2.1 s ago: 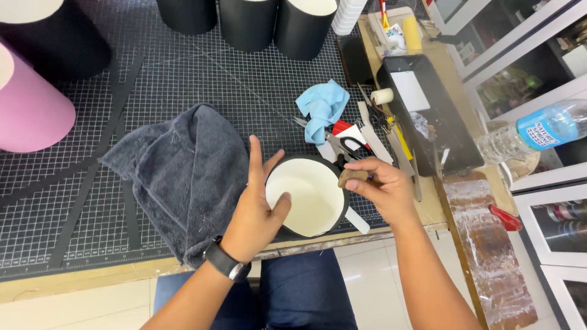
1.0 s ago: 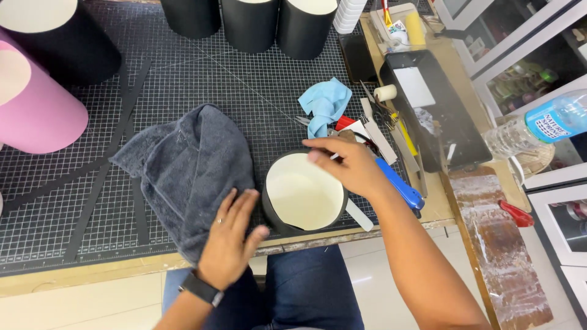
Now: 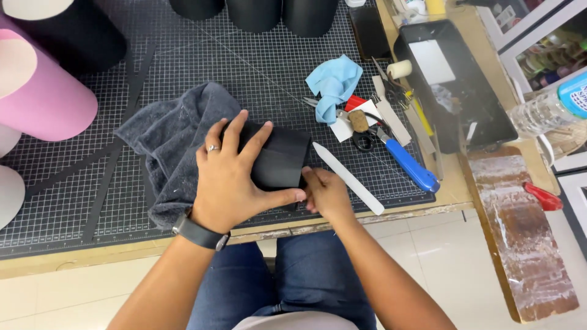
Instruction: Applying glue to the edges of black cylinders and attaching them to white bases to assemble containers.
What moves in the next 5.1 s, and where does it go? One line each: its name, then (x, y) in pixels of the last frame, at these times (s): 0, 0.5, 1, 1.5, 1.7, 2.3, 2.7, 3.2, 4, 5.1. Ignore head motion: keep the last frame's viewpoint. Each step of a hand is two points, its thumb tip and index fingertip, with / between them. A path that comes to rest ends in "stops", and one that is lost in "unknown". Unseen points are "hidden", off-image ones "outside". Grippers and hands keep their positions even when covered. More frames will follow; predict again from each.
black cylinder with white interior: (272, 160) (299, 153) (305, 150) (309, 148) (307, 147) (313, 146) (316, 148) (316, 150) (317, 144) (310, 146)
white bone folder: (349, 179) (361, 177) (363, 184) (345, 189) (342, 191) (347, 192) (342, 195) (349, 192) (333, 205) (334, 195)
left hand: (302, 198)/(270, 125) (308, 215)/(319, 134) (327, 191)/(330, 121) (332, 187)/(333, 119) (338, 184)/(332, 121) (339, 181)/(335, 118) (340, 183)/(336, 120) (331, 189)/(335, 121) (319, 196)/(332, 123) (305, 201)/(321, 126)
right hand: (304, 169)/(306, 191) (352, 180)/(360, 177) (374, 211)/(369, 190) (356, 207)/(350, 187) (351, 211)/(350, 204) (354, 212)/(347, 195) (345, 215)/(339, 204) (354, 209)/(348, 200) (333, 223)/(329, 213) (343, 215)/(336, 196)

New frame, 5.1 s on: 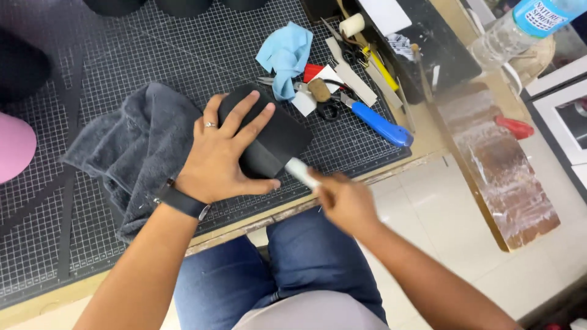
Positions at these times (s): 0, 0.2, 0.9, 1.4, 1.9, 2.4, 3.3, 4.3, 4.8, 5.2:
black cylinder with white interior: (264, 131) (266, 132) (269, 129) (274, 125) (279, 123) (264, 129) (231, 150) (228, 155) (221, 153) (218, 153)
small brown rubber block: (318, 90) (318, 90) (318, 90) (318, 90) (318, 90) (318, 90) (313, 91) (265, 121) (264, 86) (312, 90)
white bone folder: (305, 175) (304, 183) (298, 191) (310, 171) (299, 185) (337, 160) (329, 152) stops
left hand: (274, 188)/(272, 108) (274, 189)/(273, 108) (281, 184)/(279, 103) (293, 169)/(288, 94) (298, 162)/(294, 91) (273, 185)/(271, 105) (222, 176)/(170, 152) (277, 178)/(234, 98) (272, 179)/(232, 101) (270, 178)/(227, 94)
right hand: (321, 192)/(309, 175) (316, 199)/(311, 183) (307, 206)/(305, 201) (320, 189)/(311, 174) (305, 203)/(296, 185) (345, 181)/(342, 160) (323, 100)/(325, 91) (268, 122)/(256, 118) (253, 95)/(248, 79) (307, 87)/(305, 75)

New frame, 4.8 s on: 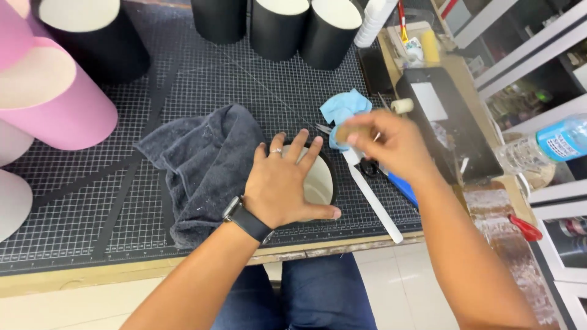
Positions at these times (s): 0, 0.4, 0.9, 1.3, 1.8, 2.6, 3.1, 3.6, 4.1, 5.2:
black cylinder with white interior: (299, 180) (300, 179) (299, 186) (299, 186) (303, 185) (302, 173) (322, 171) (320, 169) (320, 172) (327, 166)
small brown rubber block: (349, 135) (365, 145) (378, 150) stops
white bone folder: (375, 203) (375, 203) (370, 184) (389, 200) (410, 210) (384, 193) (385, 199) (353, 211) (338, 224) (340, 222)
left hand: (339, 214)/(318, 139) (340, 213)/(319, 133) (262, 159)/(263, 133) (242, 188)/(247, 170) (321, 249)/(260, 194) (363, 187)/(357, 172) (355, 196)/(354, 168) (353, 188)/(356, 168) (350, 191)/(356, 171) (351, 191)/(361, 170)
right hand: (347, 141)/(343, 127) (368, 143)/(368, 133) (371, 194)/(379, 187) (365, 176)/(359, 170) (329, 159)/(323, 140) (367, 200)/(377, 189) (382, 207)/(382, 201) (344, 221)/(342, 214) (333, 234)/(328, 223) (331, 235)/(327, 222)

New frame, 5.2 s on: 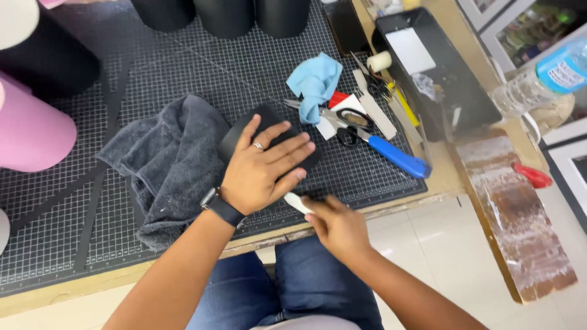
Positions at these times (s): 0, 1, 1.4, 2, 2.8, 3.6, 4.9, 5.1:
white bone folder: (301, 204) (312, 195) (296, 213) (289, 217) (291, 219) (287, 222) (307, 200) (319, 191)
right hand: (308, 216)/(303, 203) (317, 207)/(319, 198) (296, 226)/(293, 211) (292, 227)/(288, 211) (291, 229)/(290, 212) (290, 233)/(287, 216) (313, 211)/(314, 203) (322, 200)/(320, 186)

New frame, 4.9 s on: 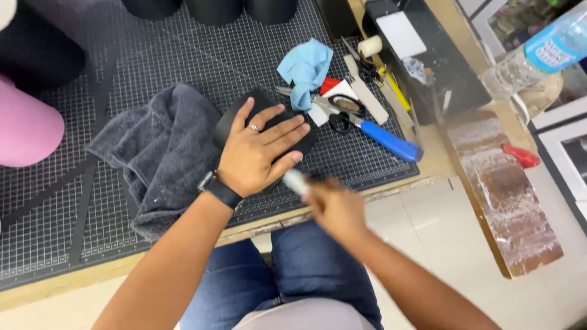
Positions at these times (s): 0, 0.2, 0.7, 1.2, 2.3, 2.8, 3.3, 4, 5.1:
black cylinder with white interior: (264, 134) (264, 135) (261, 133) (287, 154) (291, 152) (290, 151) (270, 112) (273, 138) (276, 120)
white bone folder: (300, 185) (312, 176) (368, 152) (357, 147) stops
thin wooden glue brush: (437, 105) (437, 105) (437, 105) (437, 105) (437, 105) (437, 105) (437, 105) (437, 105) (443, 65)
left hand: (300, 154)/(307, 128) (301, 155)/(307, 129) (308, 169)/(303, 118) (267, 118)/(282, 96) (315, 149)/(318, 145) (329, 167)/(322, 157) (306, 156)/(305, 144) (296, 164)/(290, 179) (300, 154)/(302, 148)
right hand: (307, 197)/(308, 190) (316, 187)/(314, 173) (369, 166)/(370, 145) (338, 131)/(330, 117) (302, 112)/(300, 109) (300, 111)/(298, 110) (305, 116)/(303, 95) (445, 111)/(456, 102) (446, 48)/(448, 54)

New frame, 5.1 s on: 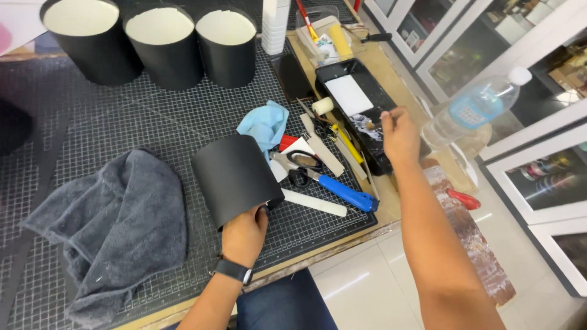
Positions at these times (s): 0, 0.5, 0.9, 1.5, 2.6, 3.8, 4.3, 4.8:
thin wooden glue brush: (385, 127) (310, 233) (294, 232) (293, 224) (285, 247) (392, 164) (382, 171) (382, 171)
left hand: (262, 212)/(264, 204) (258, 213)/(263, 205) (258, 212)/(261, 213) (258, 208)/(254, 211) (247, 216)/(259, 212) (263, 209)/(259, 211) (267, 214)/(263, 211) (269, 210)/(265, 208)
right hand: (386, 112)/(390, 117) (326, 234)/(318, 233) (303, 235)/(298, 230) (303, 221)/(297, 222) (293, 258)/(288, 251) (385, 162)/(389, 160) (284, 203)/(284, 170) (280, 194)/(273, 180)

